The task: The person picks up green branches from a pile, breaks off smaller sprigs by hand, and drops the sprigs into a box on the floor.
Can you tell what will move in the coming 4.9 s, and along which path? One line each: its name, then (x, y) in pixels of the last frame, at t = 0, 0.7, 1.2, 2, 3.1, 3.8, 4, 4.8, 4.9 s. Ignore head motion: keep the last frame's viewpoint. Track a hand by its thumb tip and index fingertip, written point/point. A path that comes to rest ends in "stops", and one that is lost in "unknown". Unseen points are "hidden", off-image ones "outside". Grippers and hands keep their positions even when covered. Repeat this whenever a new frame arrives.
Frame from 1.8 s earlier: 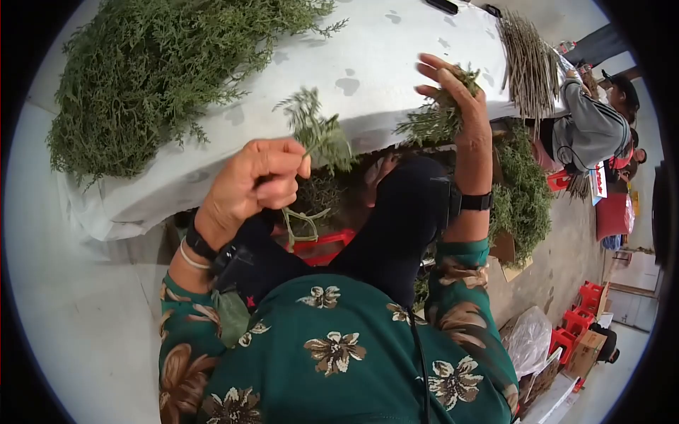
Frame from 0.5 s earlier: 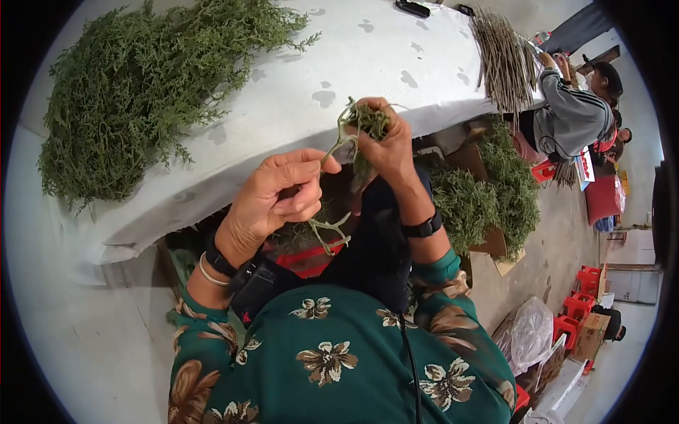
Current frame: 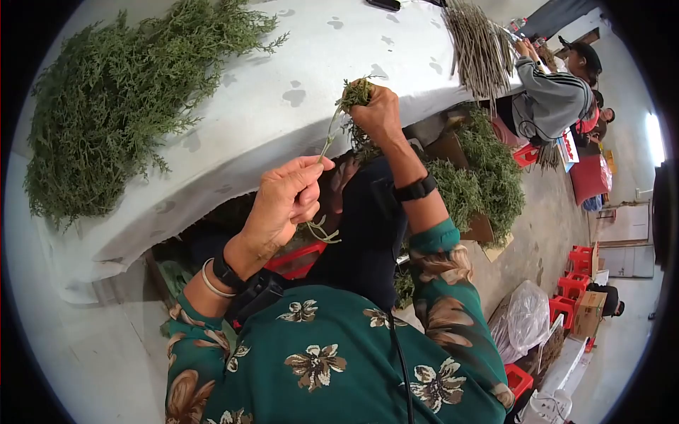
forked green branch: (321, 170) (289, 221) (254, 222) (260, 210) hidden hidden hidden hidden hidden
bunch of green sprigs: (358, 104) (495, 227) (455, 270) hidden hidden hidden hidden hidden hidden
leafy green branch: hidden hidden hidden hidden (241, 30) (290, 66) (271, 45) (286, 57) (318, 51)
left hand: (316, 166)/(331, 168) (284, 206)/(288, 202) (254, 227)/(254, 226) (258, 215)/(260, 217) (183, 166)/(181, 153) (210, 89)/(214, 52) (207, 94)/(213, 57) (166, 81)/(196, 48) (152, 79)/(179, 44)
right hand: (347, 106)/(347, 95) (494, 211)/(499, 217) (449, 269)/(457, 280) (410, 292)/(415, 282) (257, 51)/(253, 49) (326, 93)/(320, 92) (318, 63)/(315, 53) (311, 49)/(302, 48) (348, 43)/(341, 42)

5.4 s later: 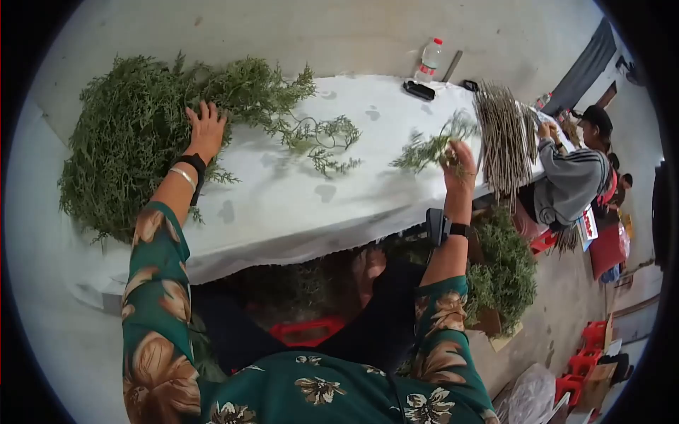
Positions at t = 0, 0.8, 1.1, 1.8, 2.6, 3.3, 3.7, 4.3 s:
leafy green branch: (433, 151) (284, 221) (268, 220) (239, 236) (233, 282) (244, 323) (273, 357) (203, 337)
bunch of green sprigs: hidden hidden hidden (313, 282) (322, 293) (266, 288) (317, 358) (377, 315)
left hand: (211, 129)/(223, 108) (267, 195)/(269, 181) (247, 186)/(257, 183) (219, 190)/(232, 198) (207, 230)/(223, 250) (247, 287)/(248, 310) (272, 361)/(268, 374) (223, 304)/(226, 317)
right hand: (458, 143)/(457, 138) (288, 201)/(285, 193) (271, 212)/(271, 201) (296, 284)/(296, 283) (296, 303)/(311, 309) (259, 306)/(244, 277) (310, 354)/(307, 345) (362, 319)/(346, 284)

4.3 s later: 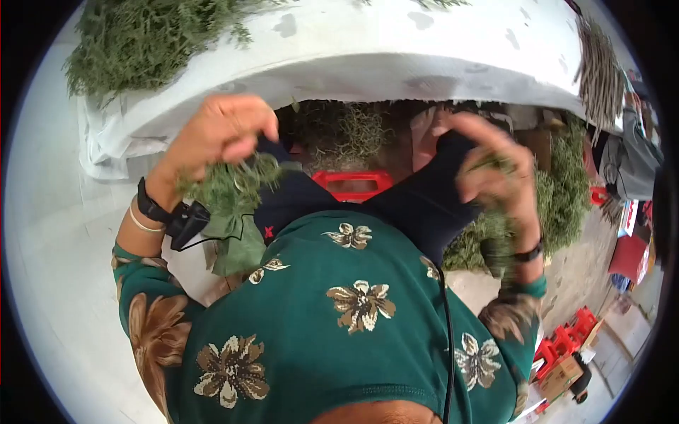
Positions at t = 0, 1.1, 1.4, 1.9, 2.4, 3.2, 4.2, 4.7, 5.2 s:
leafy green branch: (236, 178) (300, 68) (297, 47) (320, 55) (191, 65) (325, 61) (317, 62) (346, 132) (334, 136)
bunch of green sprigs: (492, 175) (357, 180) (436, 117) (349, 145) (453, 202) (341, 144) (538, 256) (475, 249) hidden
left hand: (274, 123)/(275, 145) (280, 17)/(295, 16) outside outside (128, 39)/(137, 31) (250, 14)/(278, 7) (269, 34)/(287, 32) (338, 109)/(340, 110) (318, 113)/(317, 116)
right hand: (473, 174)/(459, 121) (318, 160)/(322, 158) (427, 72)/(410, 48) (331, 90)/(316, 86) (451, 162)/(439, 154) (315, 115)/(309, 108) (553, 247)/(551, 240) (470, 247)/(481, 259) (425, 237)/(441, 236)

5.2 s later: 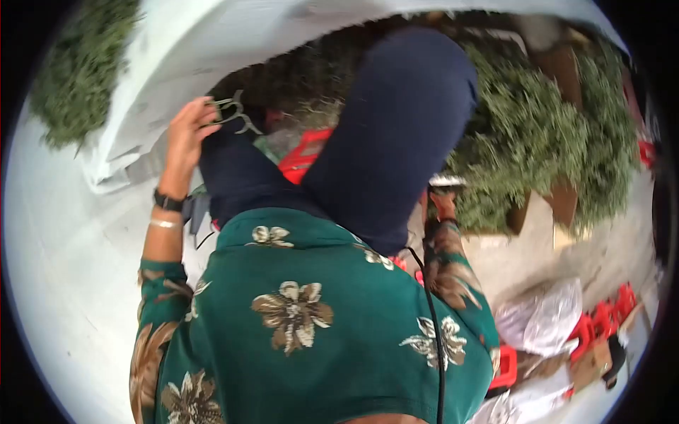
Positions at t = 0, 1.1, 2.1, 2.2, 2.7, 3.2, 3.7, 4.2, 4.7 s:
long leafy green branch: hidden hidden outside outside (155, 6) (136, 23) (117, 38) (139, 18) (116, 21)
bunch of green sprigs: hidden hidden hidden hidden hidden (166, 8) (145, 65) (176, 69) (117, 107)

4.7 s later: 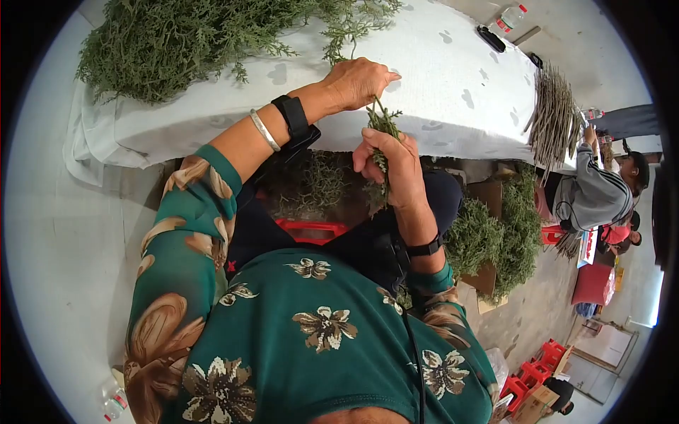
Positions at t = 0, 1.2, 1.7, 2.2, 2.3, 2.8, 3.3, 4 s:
long leafy green branch: (361, 69) (335, 78) (297, 50) (297, 61) (292, 55) (342, 67) (289, 123) (341, 103)
bunch of green sprigs: (382, 146) (403, 111) (389, 205) (321, 84) (314, 82) (419, 58) (454, 83) (375, 88)
left hand: (376, 84)/(388, 78) (323, 30)/(339, 44) (265, 23)/(280, 32) (261, 68)/(275, 77) (248, 68)/(262, 79) (231, 63)/(250, 71) (254, 55)/(264, 57) (343, 101)/(345, 97)
right hand: (369, 133)/(365, 154) (391, 101)/(386, 89) (374, 199)/(367, 189) (309, 75)/(330, 72) (306, 73)/(325, 67) (419, 58)/(420, 54) (433, 75)/(437, 63) (361, 82)/(360, 79)

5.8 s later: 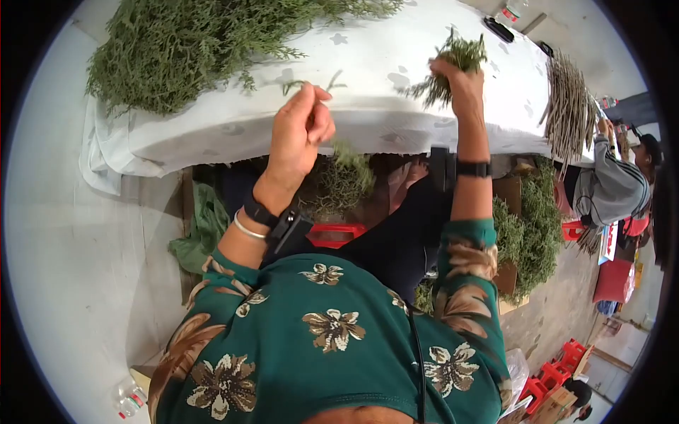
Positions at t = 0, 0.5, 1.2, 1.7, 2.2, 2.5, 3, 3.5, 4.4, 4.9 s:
long leafy green branch: (324, 111) (333, 101) (334, 190) (330, 199) (299, 186) (295, 167) hidden hidden hidden hidden
bunch of green sprigs: (450, 69) (378, 134) (476, 315) hidden hidden hidden hidden hidden hidden hidden
wiry green branch: hidden hidden hidden hidden hidden hidden outside outside (399, 53) (389, 63)
left hand: (313, 85)/(335, 102) (328, 86)/(354, 97) (331, 215)/(325, 217) (323, 198)/(319, 200) (297, 177)/(298, 181) (292, 168)/(289, 164) (322, 44)/(321, 38) (370, 11)/(369, 1) (387, 111)/(394, 96) (374, 61)/(382, 68)
right hand: (433, 69)/(432, 69) (352, 150)/(352, 129) (479, 302)/(477, 306) (467, 303)/(470, 314) (524, 228)/(527, 223) (467, 97)/(464, 83) (389, 72)/(388, 66) (391, 73)/(393, 60) (398, 77)/(408, 74) (418, 77)/(416, 70)

